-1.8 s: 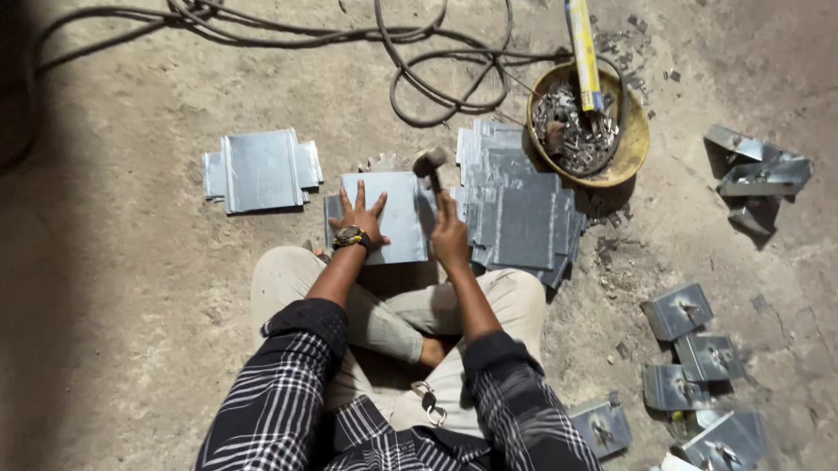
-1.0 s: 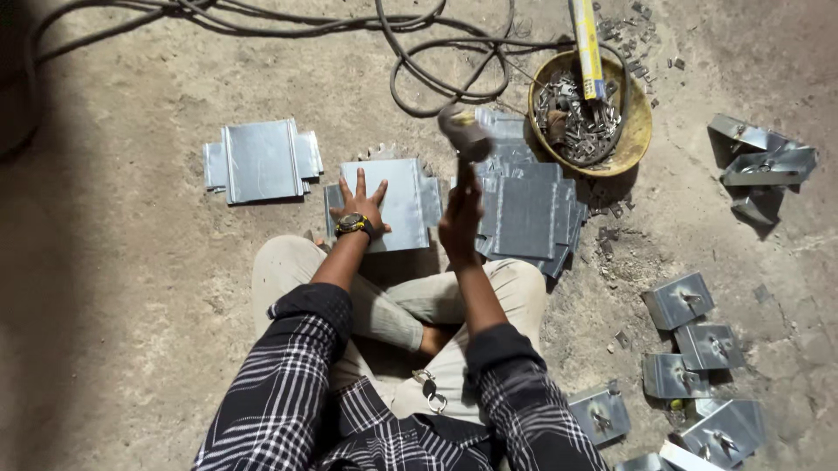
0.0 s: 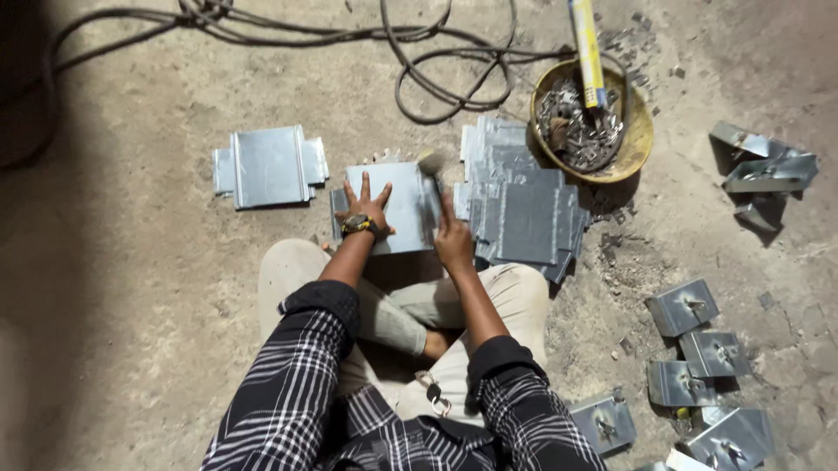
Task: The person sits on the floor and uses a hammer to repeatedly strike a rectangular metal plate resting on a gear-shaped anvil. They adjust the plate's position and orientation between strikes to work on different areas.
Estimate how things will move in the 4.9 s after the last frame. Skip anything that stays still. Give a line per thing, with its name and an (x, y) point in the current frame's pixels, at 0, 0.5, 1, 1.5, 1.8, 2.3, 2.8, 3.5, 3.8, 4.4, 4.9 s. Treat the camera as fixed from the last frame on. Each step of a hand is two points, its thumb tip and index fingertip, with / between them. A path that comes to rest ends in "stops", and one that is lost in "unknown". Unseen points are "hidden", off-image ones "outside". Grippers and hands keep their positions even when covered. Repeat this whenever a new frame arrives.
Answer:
hammer with wooden handle: (436, 183) (440, 193) (438, 197) (437, 194) (441, 198) (478, 165) (436, 183) (431, 191) (442, 184) (454, 182) (442, 191)
rectangular metal plate with side tabs: (389, 208) (388, 203) (386, 202) (385, 195) (390, 199) (388, 204) (390, 204) (392, 211) (395, 210) (390, 191) (389, 186)
left hand: (397, 233)/(391, 182) (396, 230)/(391, 179) (393, 228)/(391, 177) (394, 223)/(390, 171) (397, 220)/(390, 169) (372, 209)/(325, 185) (375, 211)/(327, 185) (375, 217)/(329, 191) (375, 217)/(329, 191) (373, 197)/(327, 174) (374, 193)/(328, 171)
right hand: (446, 210)/(451, 183) (448, 220)/(453, 193) (450, 219)/(455, 191) (448, 227)/(451, 199) (450, 230)/(454, 205) (481, 218)/(490, 182) (446, 219)/(450, 194) (445, 215)/(448, 192) (448, 217)/(452, 197) (457, 216)/(462, 190) (453, 223)/(456, 201)

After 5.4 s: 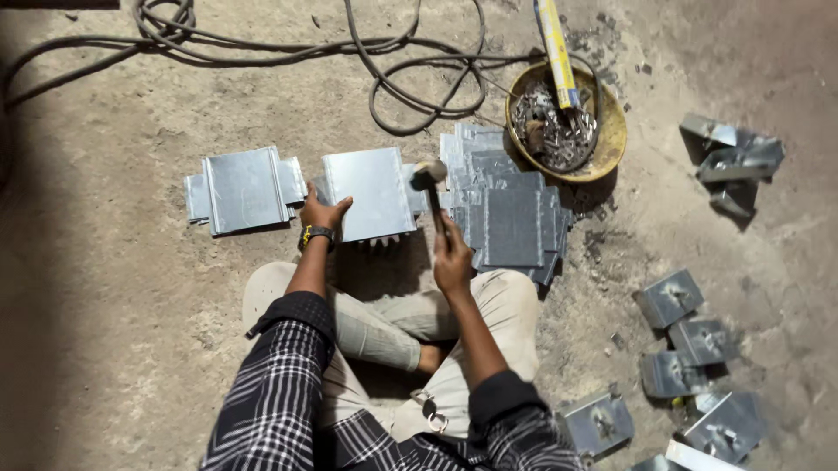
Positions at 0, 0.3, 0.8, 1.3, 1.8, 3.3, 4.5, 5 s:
hammer with wooden handle: (433, 195) (424, 208) (434, 199) (429, 221) (439, 210) (438, 199) (462, 204) (481, 175)
rectangular metal plate with side tabs: (369, 195) (369, 193) (367, 189) (360, 185) (357, 204) (344, 206) (367, 192) (369, 218)
left hand: (351, 201)/(305, 183) (351, 201)/(306, 183) (347, 197)/(300, 177) (342, 192)/(295, 174) (339, 210)/(292, 191) (326, 217)/(276, 210) (357, 196)/(300, 196) (342, 225)/(310, 225)
right hand: (439, 236)/(443, 214) (435, 236)/(437, 212) (444, 238)/(446, 214) (441, 252)/(441, 235) (450, 244)/(451, 230) (449, 233)/(447, 220) (467, 234)/(468, 222) (474, 216)/(483, 199)

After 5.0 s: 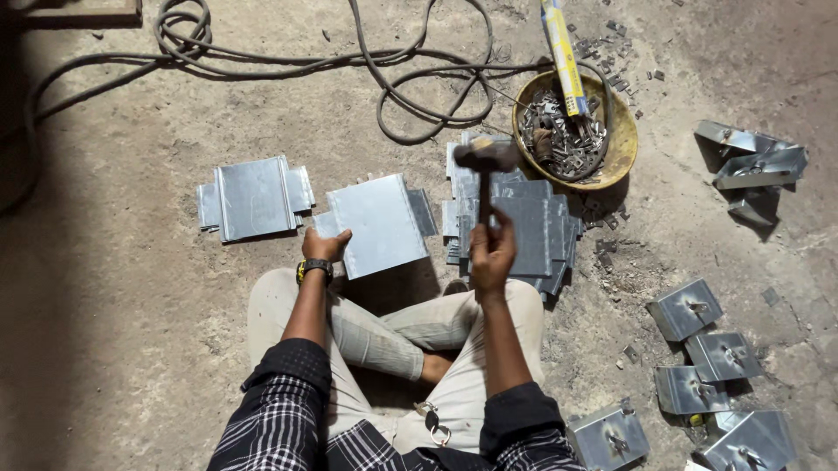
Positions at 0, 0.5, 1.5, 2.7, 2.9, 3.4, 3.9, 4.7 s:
hammer with wooden handle: (486, 186) (421, 210) (465, 218) (441, 209) (458, 219) (438, 237) (429, 243) (446, 185)
rectangular metal plate with side tabs: (376, 226) (374, 224) (372, 213) (367, 200) (368, 203) (366, 205) (363, 204) (381, 248)
left hand: (349, 232)/(318, 232) (345, 229)/(309, 228) (342, 213)/(311, 215) (339, 206)/(309, 211) (338, 206)/(309, 212) (334, 202)/(306, 208) (335, 206)/(306, 211) (345, 246)/(317, 250)
right hand: (478, 227)/(487, 210) (437, 227)/(439, 215) (451, 239)/(458, 226) (450, 253)/(453, 232) (451, 255)/(459, 236) (438, 260)/(442, 235) (436, 273)/(439, 270) (448, 229)/(449, 237)

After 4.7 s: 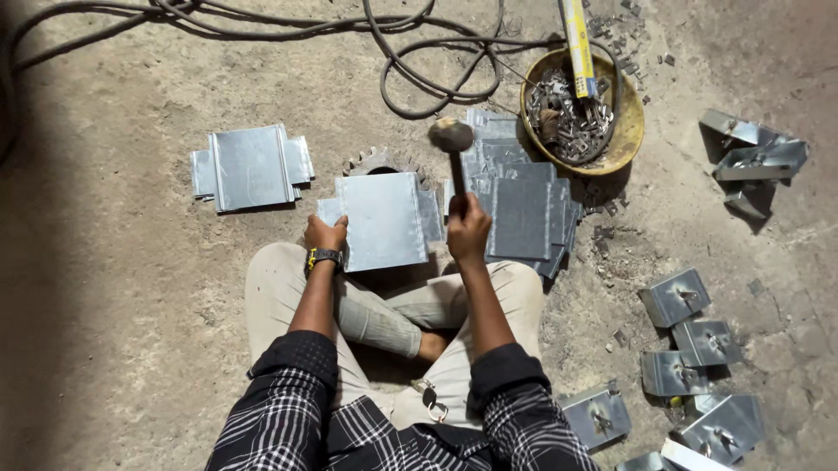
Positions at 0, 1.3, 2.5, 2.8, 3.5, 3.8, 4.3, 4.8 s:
hammer with wooden handle: (456, 160) (440, 173) (470, 190) (450, 185) (467, 202) (461, 179) (441, 208) (464, 214)
rectangular metal plate with side tabs: (381, 221) (378, 214) (379, 207) (378, 206) (378, 196) (375, 190) (377, 194) (374, 187)
left hand: (346, 217)/(316, 219) (342, 210)/(316, 215) (343, 201)/(318, 206) (341, 197)/(317, 201) (341, 190)/(318, 196) (340, 188)/(314, 193) stops
right hand: (454, 205)/(454, 213) (446, 209)/(443, 220) (461, 220)/(460, 227) (454, 219)/(454, 230) (457, 227)/(457, 234) (455, 221)/(450, 232) (444, 246)/(443, 245) (455, 248)/(456, 249)

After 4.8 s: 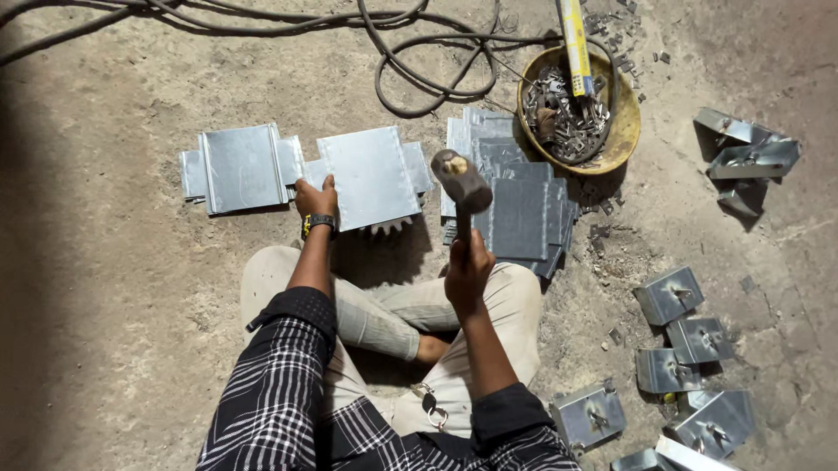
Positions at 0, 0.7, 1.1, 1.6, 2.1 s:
hammer with wooden handle: (462, 207) (435, 194) (426, 184) (420, 188) (420, 179)
rectangular metal plate with side tabs: (368, 179) (371, 186) (371, 199) stops
left hand: (330, 177)/(303, 181) (334, 182)/(306, 184) (334, 195)/(306, 200) stops
right hand: (454, 242)/(454, 243) (442, 224)/(441, 233) (433, 215)/(432, 222) stops

